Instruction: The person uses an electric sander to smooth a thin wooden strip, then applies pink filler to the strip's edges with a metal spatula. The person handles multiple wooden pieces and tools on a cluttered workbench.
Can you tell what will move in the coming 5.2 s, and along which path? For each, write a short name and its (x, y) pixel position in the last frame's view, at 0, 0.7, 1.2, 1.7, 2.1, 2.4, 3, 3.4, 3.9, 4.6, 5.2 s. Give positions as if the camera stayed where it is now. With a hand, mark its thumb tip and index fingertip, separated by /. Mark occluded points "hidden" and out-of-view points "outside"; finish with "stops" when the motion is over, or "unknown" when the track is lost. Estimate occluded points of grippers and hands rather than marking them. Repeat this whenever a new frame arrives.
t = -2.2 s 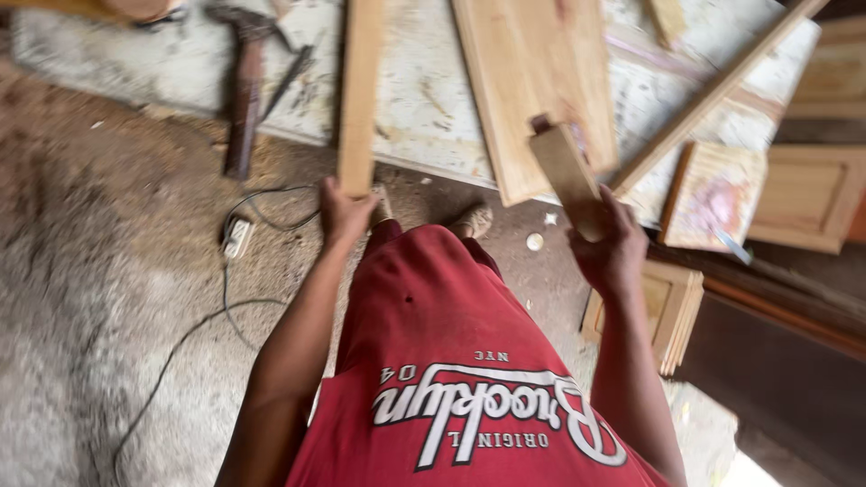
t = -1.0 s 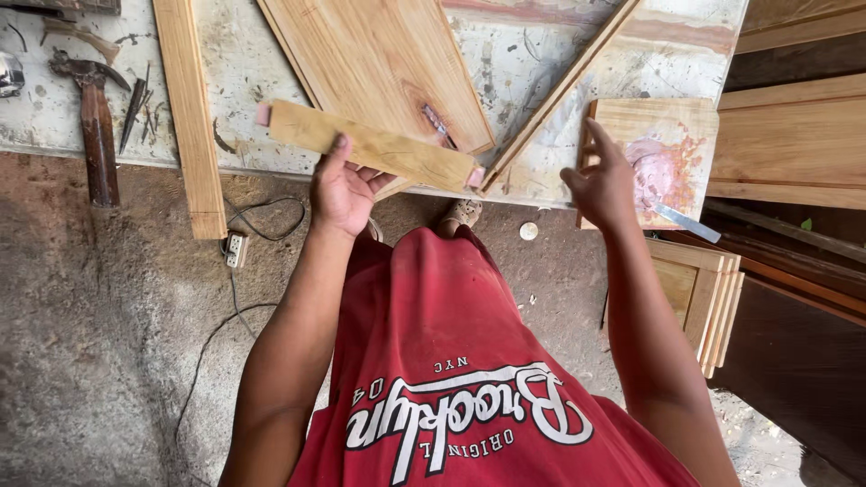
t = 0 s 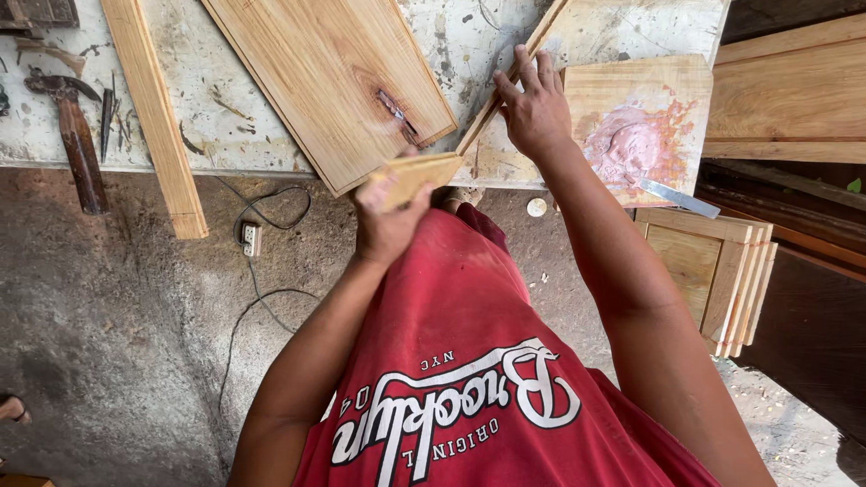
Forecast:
short wooden rail with pink-coated tenons: (410, 179) (383, 209) (343, 179) (349, 159) (418, 136) (503, 139) (521, 140) (512, 143) (488, 137) (352, 126) (382, 170)
long thin grooved wooden strip: (537, 37) (534, 63) (520, 90) stops
metal spatula: (678, 198) (678, 198) (670, 226) (656, 252) (501, 222) (473, 207) (474, 179) (477, 207) (486, 208) (694, 197) (682, 190)
left hand: (426, 184)/(400, 156) (394, 208)/(381, 175) (310, 179)/(331, 165) (347, 149)/(351, 127) (445, 106)/(430, 55) (516, 156)/(533, 90) (514, 163)/(542, 94) (508, 165)/(536, 95) (486, 161)/(513, 94) (355, 126)/(340, 100) (397, 175)/(378, 139)
right hand: (501, 101)/(496, 72) (503, 109)/(497, 83) (689, 204)/(716, 199) (664, 272)/(660, 266) (529, 238)/(523, 230) (502, 220)/(500, 218) (491, 217)/(507, 220) (504, 221)/(497, 219) (509, 225)/(503, 218) (708, 213)/(711, 198) (682, 213)/(692, 207)

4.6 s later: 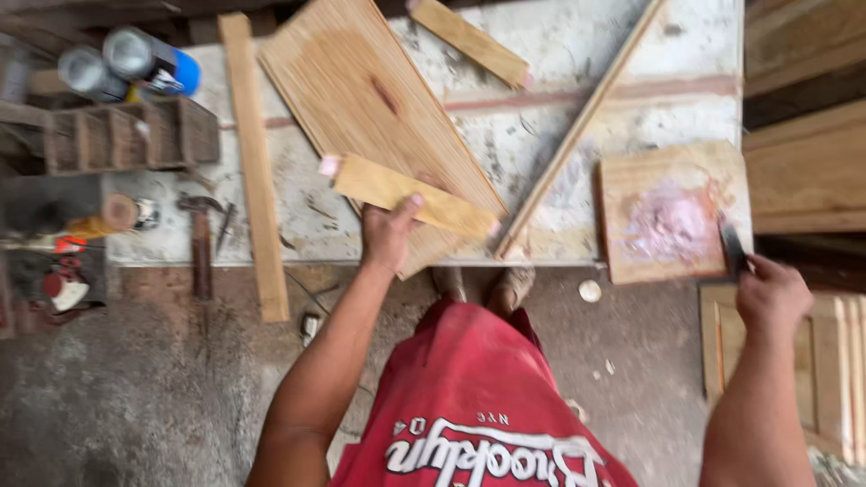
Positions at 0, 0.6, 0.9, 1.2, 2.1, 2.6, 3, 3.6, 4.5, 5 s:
short wooden rail with pink-coated tenons: (411, 196) (435, 232) (476, 253) (496, 257) (526, 241) (478, 275) (370, 298) (233, 256) (214, 205) (212, 207)
long thin grooved wooden strip: (582, 122) (582, 122) (582, 122) (582, 122) (493, 108) (466, 147) (320, 247) (160, 252) (169, 221) (116, 212)
metal spatula: (732, 249) (719, 244) (719, 245) (714, 219) stops
left hand: (415, 194)/(402, 178) (448, 235)/(431, 208) (492, 256)/(477, 222) (512, 258)/(505, 238) (498, 280)/(479, 236) (476, 281)/(471, 256) (374, 302)/(362, 287) (239, 266)/(233, 248) (240, 210)/(212, 199) (240, 213)/(217, 204)
right hand: (753, 267)/(752, 252) (726, 269)/(735, 262) (740, 262)/(751, 245) (592, 192)/(587, 163) (560, 183)/(544, 168) (523, 202)/(520, 199) (440, 231)/(436, 227) (335, 233)/(331, 226) (324, 229)/(323, 211) (352, 214)/(360, 184)

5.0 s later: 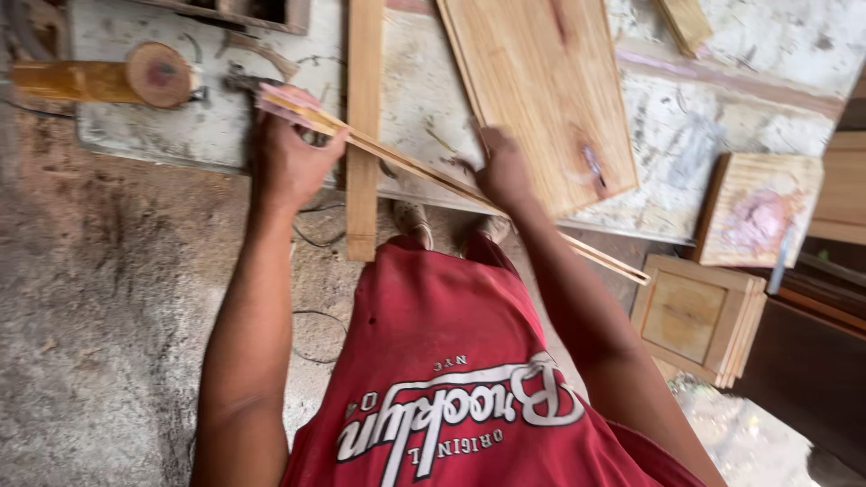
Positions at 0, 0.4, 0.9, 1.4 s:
short wooden rail with pink-coated tenons: (300, 112) (285, 111) (248, 121) (268, 124)
wide wooden panel with a dark knot: (534, 74) (526, 72) (554, 74) (574, 76)
left hand: (344, 135)/(313, 111) (330, 131)/(303, 107) (296, 143)/(264, 113) (312, 144)/(281, 116)
right hand: (462, 167)/(482, 133) (588, 173)/(635, 163) (658, 160)/(695, 149) (561, 195)/(594, 137)

